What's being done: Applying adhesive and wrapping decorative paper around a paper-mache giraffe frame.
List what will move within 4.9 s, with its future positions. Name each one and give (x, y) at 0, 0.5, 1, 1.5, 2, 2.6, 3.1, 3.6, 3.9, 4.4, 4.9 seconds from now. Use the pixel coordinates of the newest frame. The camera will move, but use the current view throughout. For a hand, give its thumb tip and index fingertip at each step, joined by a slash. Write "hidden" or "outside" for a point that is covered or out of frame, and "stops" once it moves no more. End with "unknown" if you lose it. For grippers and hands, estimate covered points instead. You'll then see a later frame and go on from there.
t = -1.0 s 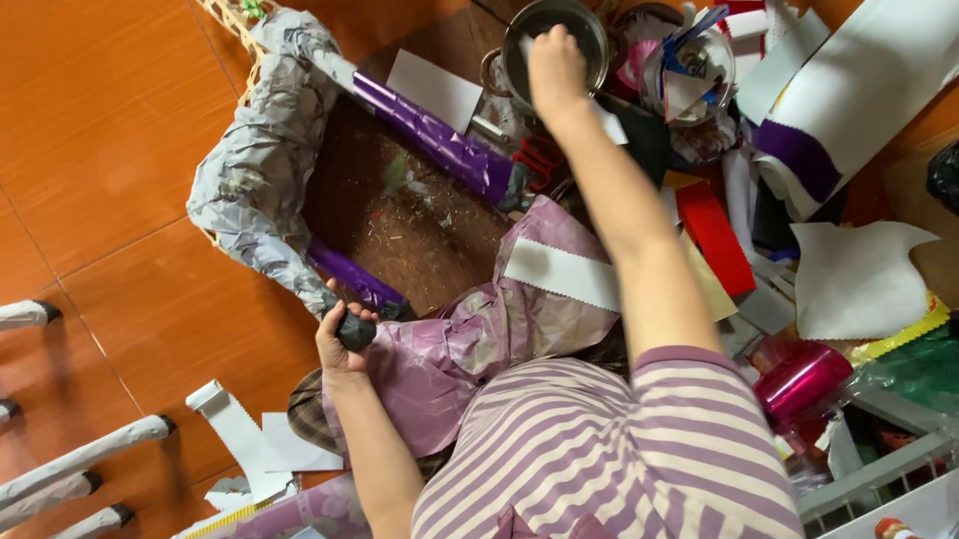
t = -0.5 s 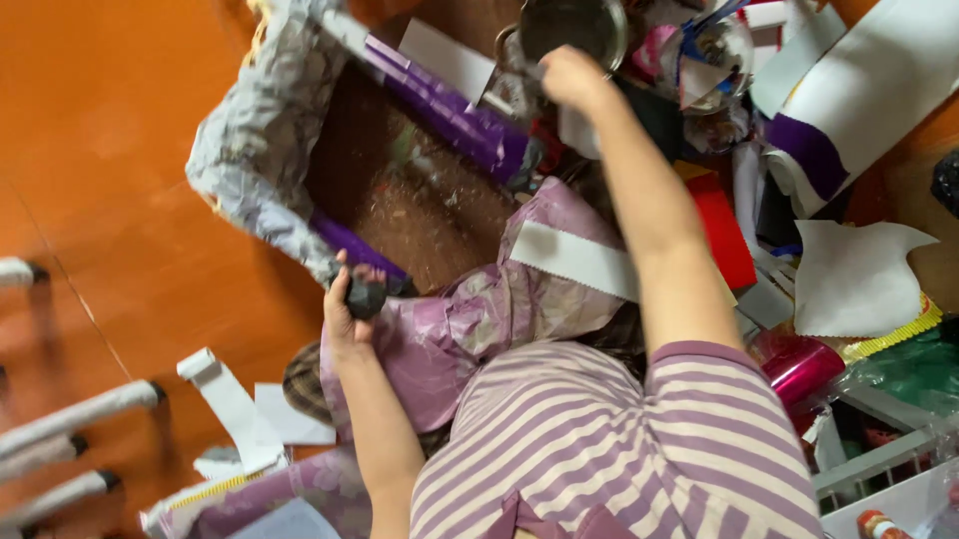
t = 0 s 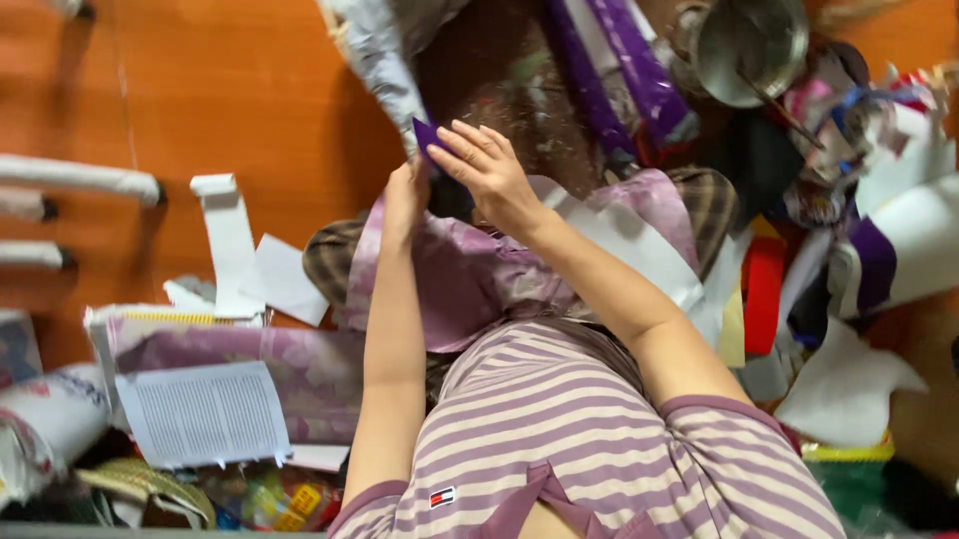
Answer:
paper-mache giraffe frame: (382, 30) (375, 45) (370, 47) (370, 47) (375, 35) (370, 37) (375, 34) (382, 19) (381, 17) (383, 14) (399, 14)
purple paper strip with white backing: (432, 141) (418, 178) (467, 153) (487, 148) (489, 145) (505, 68) (476, 101) (381, 170) (299, 139) (471, 107) (460, 110)
left hand: (424, 156)/(430, 167) (406, 179)/(405, 187) (399, 180)/(404, 189) (423, 191)/(396, 168) (457, 179)/(437, 169) (459, 179)/(438, 169) (407, 168)/(437, 158) (388, 189)/(331, 180) (286, 138)/(223, 144) (434, 164)/(397, 151) (456, 170)/(429, 157)
right hand: (454, 170)/(430, 147) (441, 201)/(420, 175) (461, 175)/(463, 173) (461, 169)/(456, 176) (457, 174)/(462, 176) (483, 170)/(472, 142) (405, 167)/(434, 131) (413, 163)/(424, 173) (408, 186)/(424, 132) (457, 148)/(469, 167) (458, 162)/(462, 178)

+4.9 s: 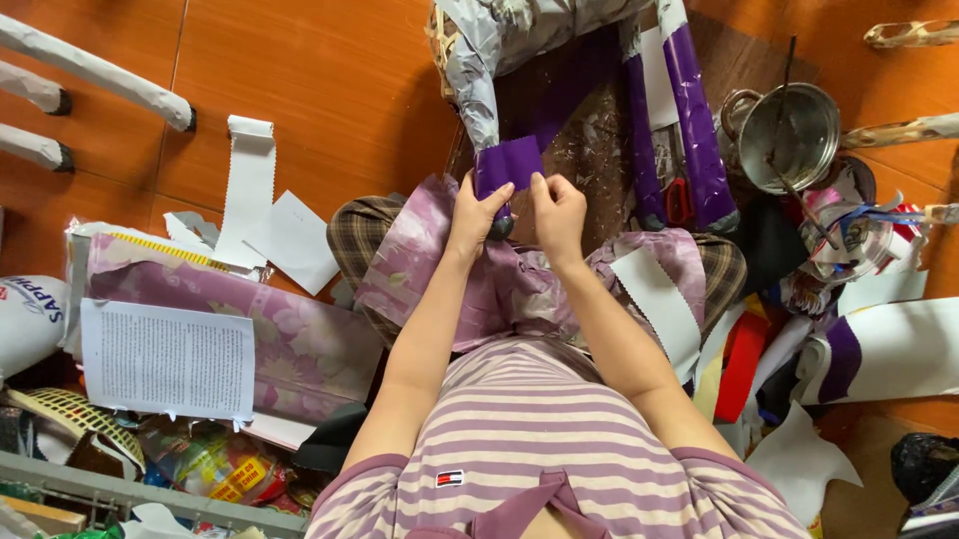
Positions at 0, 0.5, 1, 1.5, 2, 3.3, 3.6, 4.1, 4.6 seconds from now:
paper-mache giraffe frame: (512, 27) (521, 20) (531, 19) (506, 30) (535, 28) (557, 7) (535, 22) (542, 26) (542, 28)
purple paper strip with white backing: (539, 132) (545, 122) (493, 154) (546, 114) (539, 156) (515, 76) (561, 105) (497, 158) (477, 173)
left hand: (516, 186)/(489, 165) (491, 173)/(476, 151) (482, 182)/(422, 149) (582, 135)/(590, 84) (513, 176)/(494, 162) (523, 130)/(493, 68) (495, 151)/(491, 148) (508, 168)/(494, 167) (507, 173)/(506, 193)
right hand: (525, 179)/(523, 195) (476, 168)/(486, 155) (481, 172)/(482, 148) (498, 179)/(515, 155) (551, 171)/(547, 183) (498, 155)/(501, 143) (523, 132)/(525, 145) (536, 151)/(532, 169) (472, 112)/(489, 121)

